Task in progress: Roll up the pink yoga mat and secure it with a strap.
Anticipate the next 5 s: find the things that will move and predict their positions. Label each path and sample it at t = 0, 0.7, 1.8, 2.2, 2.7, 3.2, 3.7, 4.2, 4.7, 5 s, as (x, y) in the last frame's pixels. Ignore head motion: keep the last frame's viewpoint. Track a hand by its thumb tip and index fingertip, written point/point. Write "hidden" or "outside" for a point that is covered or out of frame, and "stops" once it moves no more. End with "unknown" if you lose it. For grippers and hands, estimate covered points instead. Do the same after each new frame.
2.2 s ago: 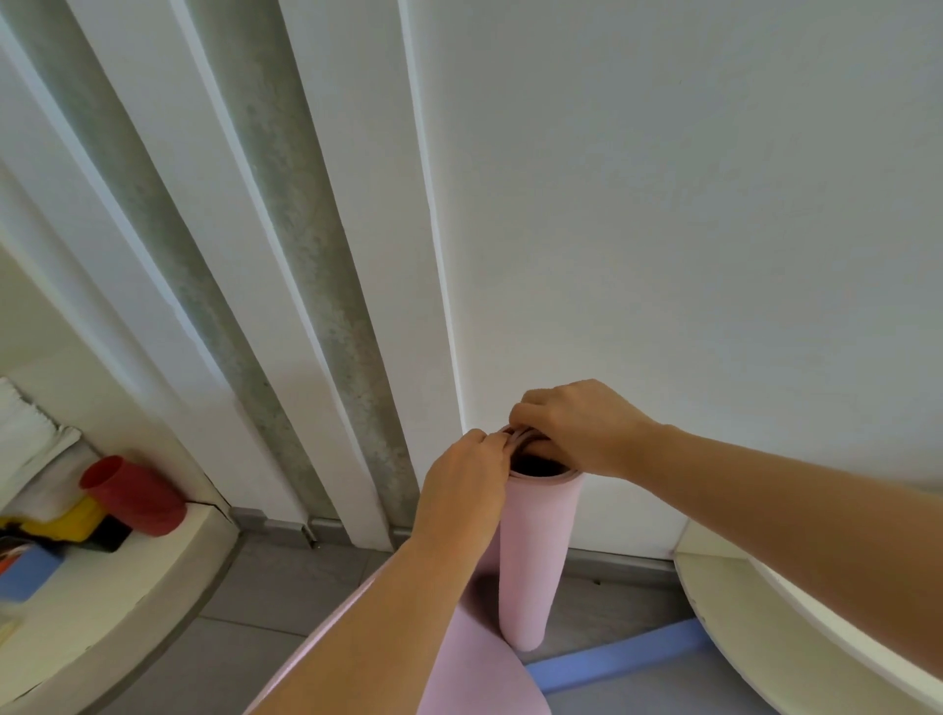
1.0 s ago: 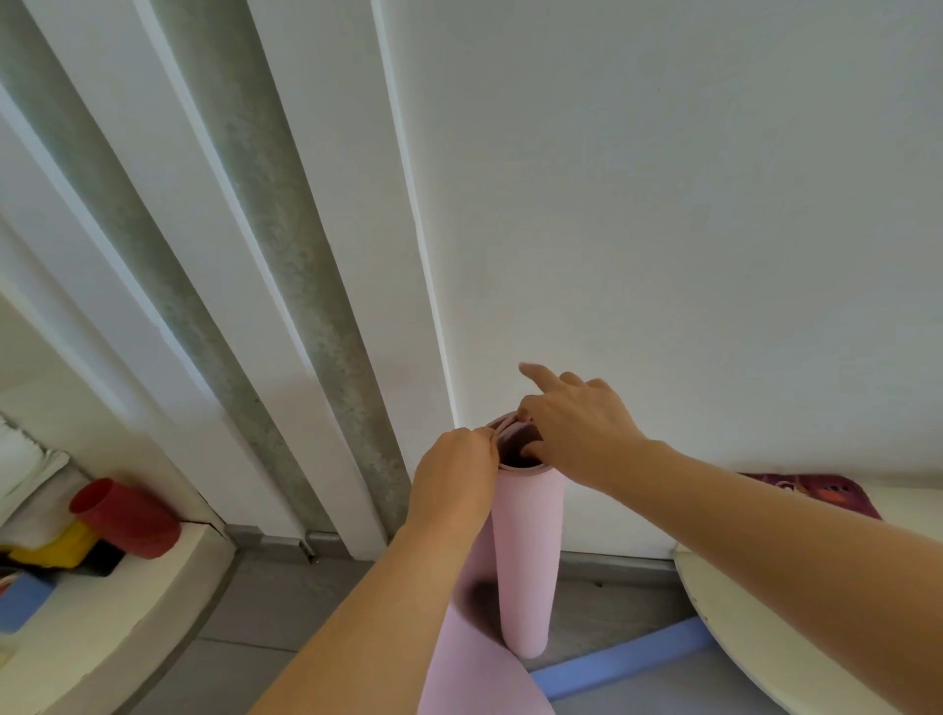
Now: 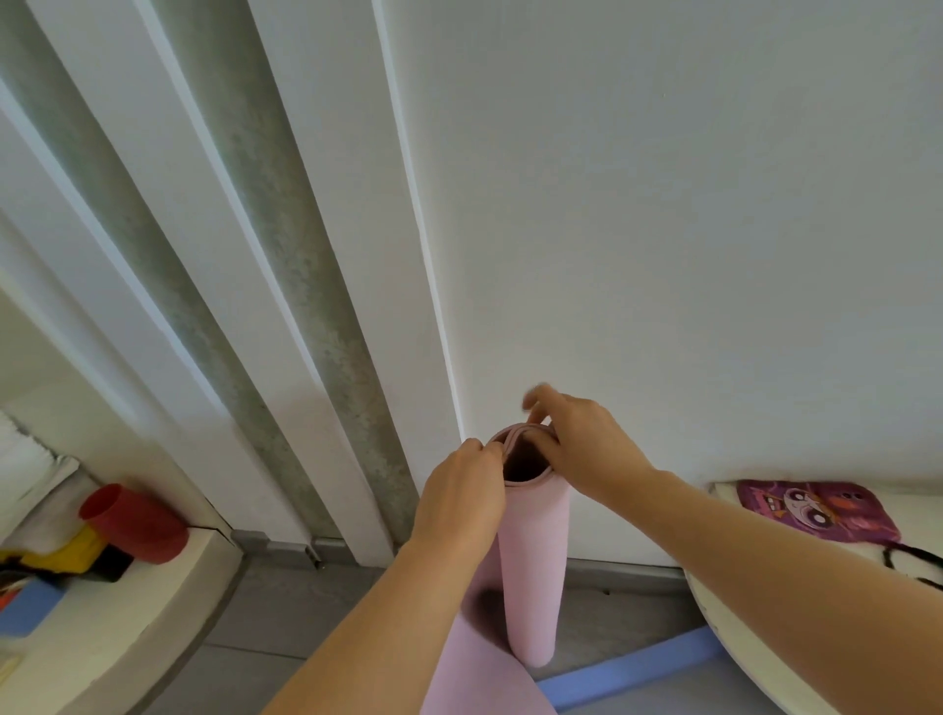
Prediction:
pink yoga mat: (528, 568) (515, 575) (523, 595) (545, 605) (512, 609) (409, 639) (525, 619) (592, 639) (541, 618) (401, 634)
left hand: (485, 455)/(495, 447) (466, 500)/(467, 515) (481, 496)/(484, 441) (532, 484)/(514, 461) (461, 516)/(460, 532) (353, 557)/(393, 505) (516, 510)/(500, 463) (621, 535)/(585, 483) (434, 516)/(431, 535) (317, 603)/(325, 597)
right hand: (528, 418)/(517, 402) (544, 429)/(533, 435) (547, 493)/(567, 487) (538, 497)/(532, 500) (555, 484)/(551, 491) (436, 486)/(438, 496) (565, 488)/(559, 473) (589, 543)/(601, 527) (578, 489)/(577, 470) (460, 478)/(462, 478)

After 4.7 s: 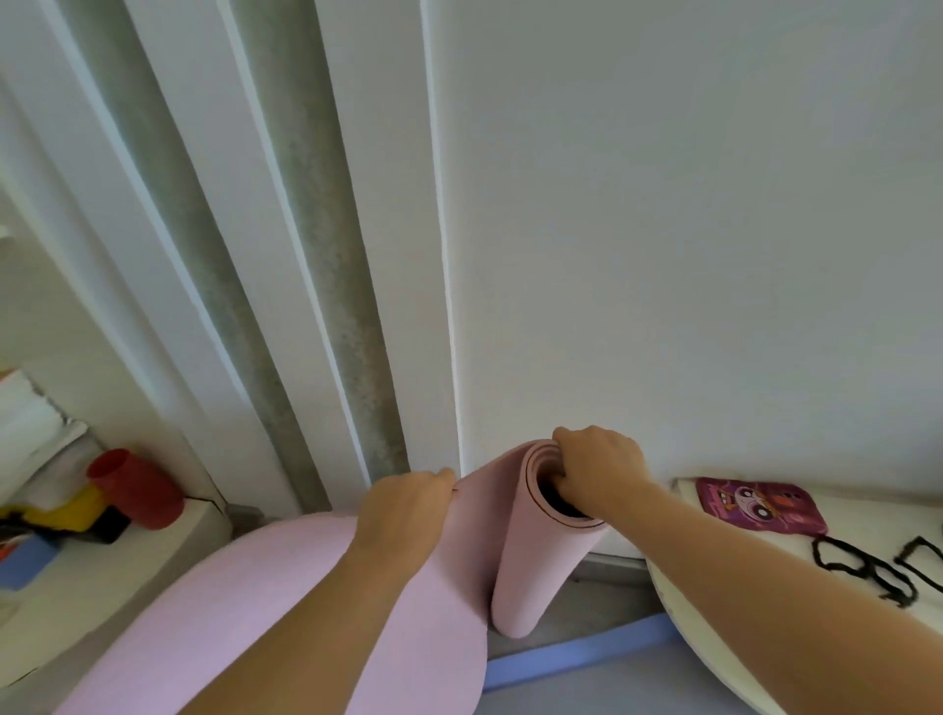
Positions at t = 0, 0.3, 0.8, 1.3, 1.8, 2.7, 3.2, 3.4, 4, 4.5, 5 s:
pink yoga mat: (523, 560) (409, 561) (237, 702) (270, 706) outside outside outside outside outside outside outside
left hand: (439, 474)/(435, 490) (343, 532)/(351, 525) (170, 562)/(252, 487) (233, 565)/(245, 567) (247, 587)/(230, 620) (254, 588)/(222, 635) (243, 623)/(240, 629) (284, 639)/(292, 624) (305, 664)/outside (301, 660)/(280, 671) (314, 635)/(265, 669)
right hand: (559, 460)/(560, 446) (464, 442)/(465, 443) (311, 495)/(315, 505) (314, 529)/(328, 510) (318, 568)/(322, 559) (331, 596)/(323, 559) (320, 603)/(327, 595) (293, 672)/(291, 604) (336, 587)/(349, 605) (318, 664)/(296, 595) (331, 575)/(350, 569)

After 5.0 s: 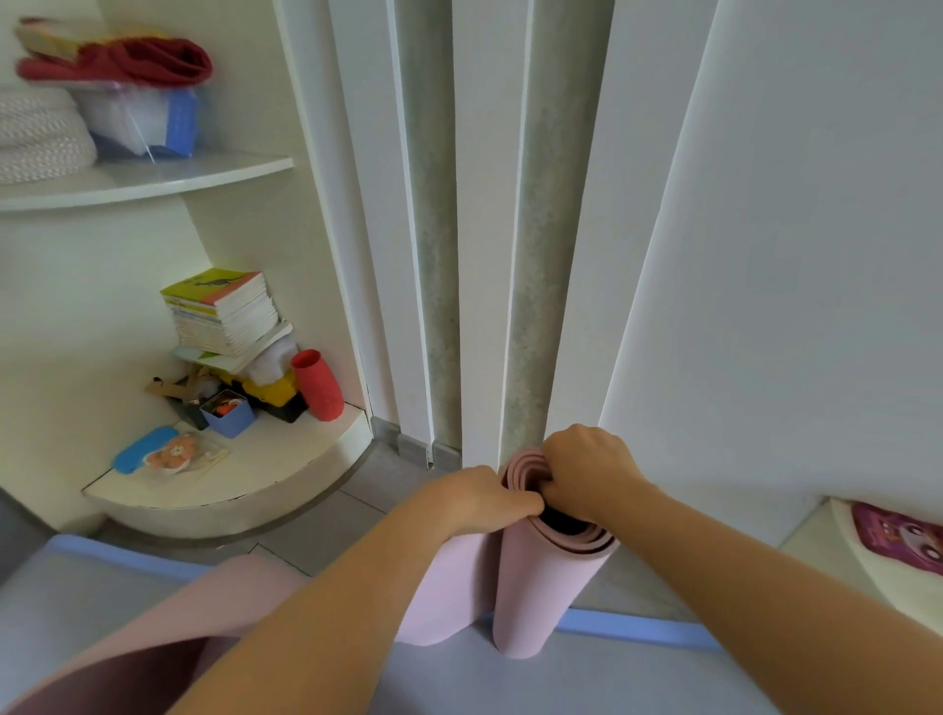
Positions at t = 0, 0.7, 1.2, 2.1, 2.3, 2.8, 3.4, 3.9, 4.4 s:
pink yoga mat: (533, 578) (571, 577) (580, 559) (570, 582) (585, 588) (608, 588) (553, 572) (533, 587) (527, 598)
left hand: (534, 502)/(502, 513) (583, 494)/(566, 481) (538, 489)/(530, 511) (559, 495)/(573, 480) (570, 500)/(582, 494) (593, 578)/(600, 475) (526, 472)/(566, 456) (522, 494)/(524, 479) (531, 514)/(502, 454)
right hand: (541, 466)/(557, 466) (565, 487)/(566, 476) (602, 452)/(607, 449) (611, 486)/(626, 498) (604, 507)/(600, 445) (611, 481)/(620, 475) (585, 466)/(594, 464) (556, 487)/(546, 441) (518, 494)/(532, 490)

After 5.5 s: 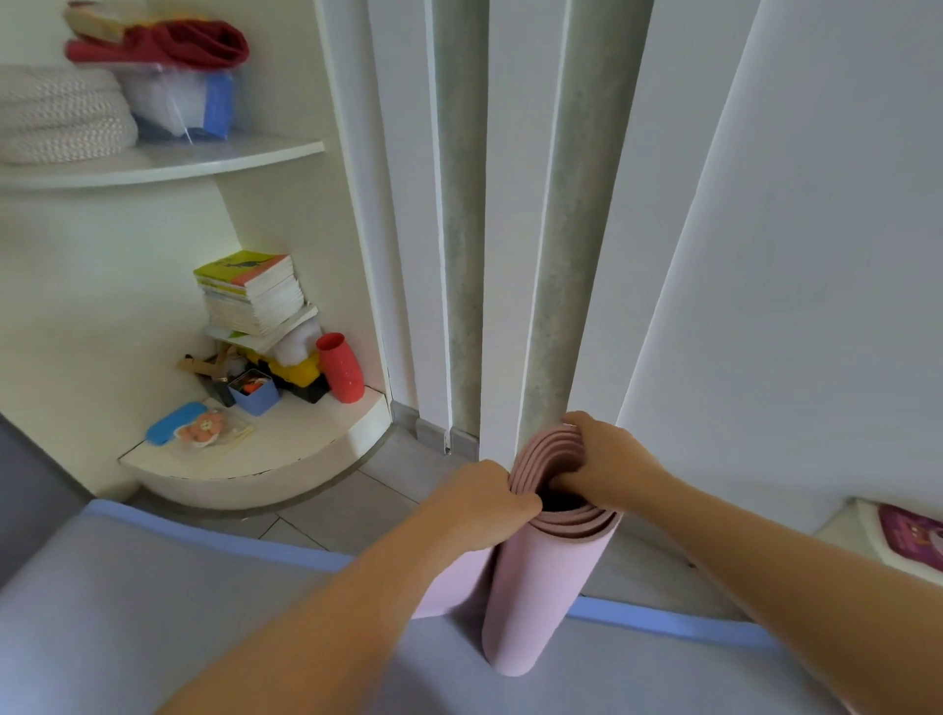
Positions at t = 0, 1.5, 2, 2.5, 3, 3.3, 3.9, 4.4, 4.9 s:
pink yoga mat: (536, 568) (543, 545) (518, 558) (505, 610) (515, 575) (503, 554) (494, 576) (523, 571) (494, 575)
left hand: (527, 499)/(502, 507) (537, 444)/(524, 452) (510, 451)/(511, 446) (482, 512)/(481, 491) (516, 482)/(474, 495) (491, 469)/(473, 465) (490, 483)/(458, 485) (519, 482)/(502, 488) (482, 483)/(465, 495)
right hand: (552, 476)/(554, 424) (576, 439)/(589, 443) (513, 453)/(515, 447) (494, 512)/(519, 497) (544, 456)/(560, 459) (527, 456)/(540, 428) (493, 464)/(506, 459) (519, 490)/(498, 438) (493, 454)/(518, 450)

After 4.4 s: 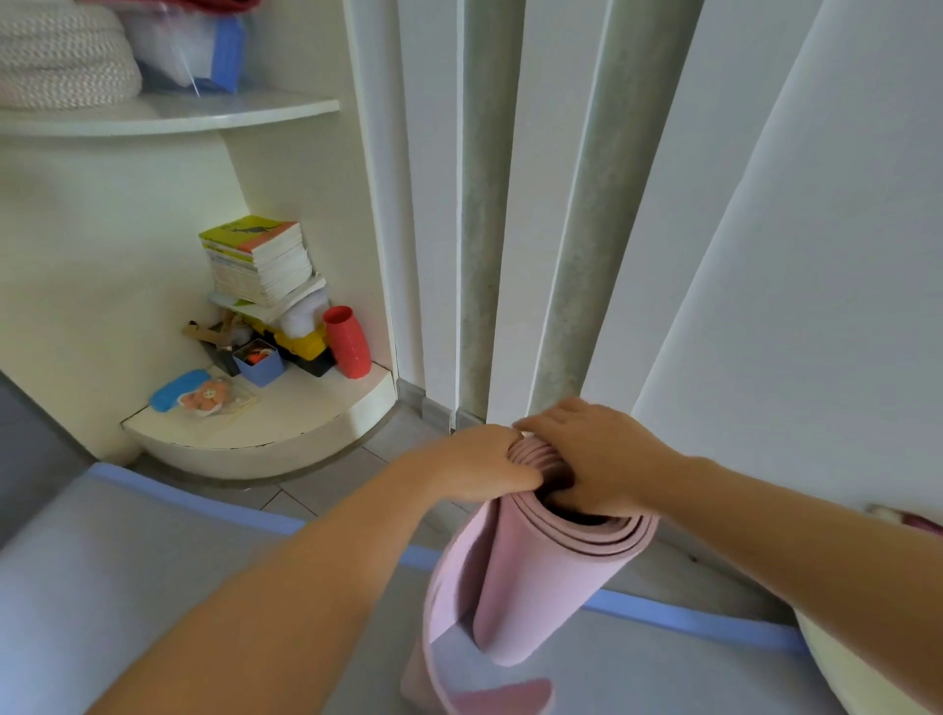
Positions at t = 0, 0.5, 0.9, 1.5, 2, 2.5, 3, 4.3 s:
pink yoga mat: (538, 570) (506, 572) (503, 587) (513, 591) (531, 580) (531, 571) (515, 529) (498, 534)
left hand: (538, 476)/(518, 482) (498, 476)/(478, 487) (482, 490)/(477, 479) (479, 485)/(492, 482) (500, 471)/(548, 423) (502, 476)/(509, 468) (500, 475)/(485, 431) (492, 494)/(456, 472)
right hand: (537, 485)/(516, 428) (509, 444)/(536, 442) (499, 500)/(492, 445) (525, 458)/(527, 441) (553, 442)/(557, 428) (535, 434)/(543, 423) (593, 397)/(584, 395) (522, 495)/(518, 426)

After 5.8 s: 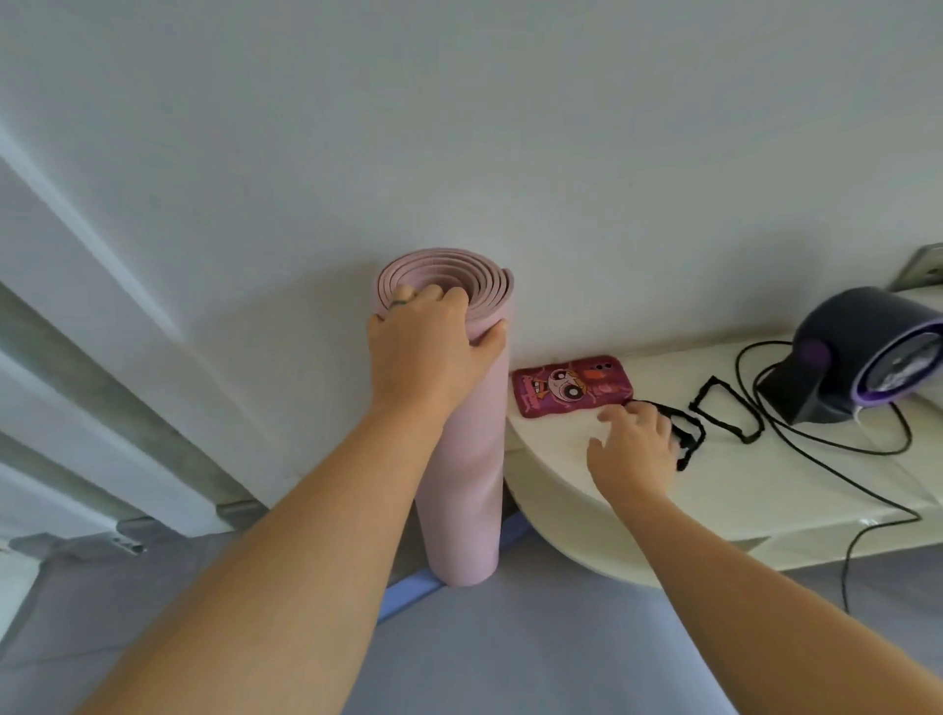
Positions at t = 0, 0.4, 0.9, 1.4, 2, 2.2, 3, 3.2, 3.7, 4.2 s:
pink yoga mat: (463, 435) (459, 426) (364, 495) outside outside outside outside outside outside outside
black elastic strap: (678, 427) (664, 409) (432, 396) outside outside outside outside outside outside outside
left hand: (496, 320)/(454, 323) (488, 317)/(445, 318) (367, 416)/(327, 408) outside outside outside outside outside outside outside
right hand: (598, 436)/(604, 411) (643, 426)/(629, 402) (447, 335)/(431, 319) outside outside outside outside outside outside outside

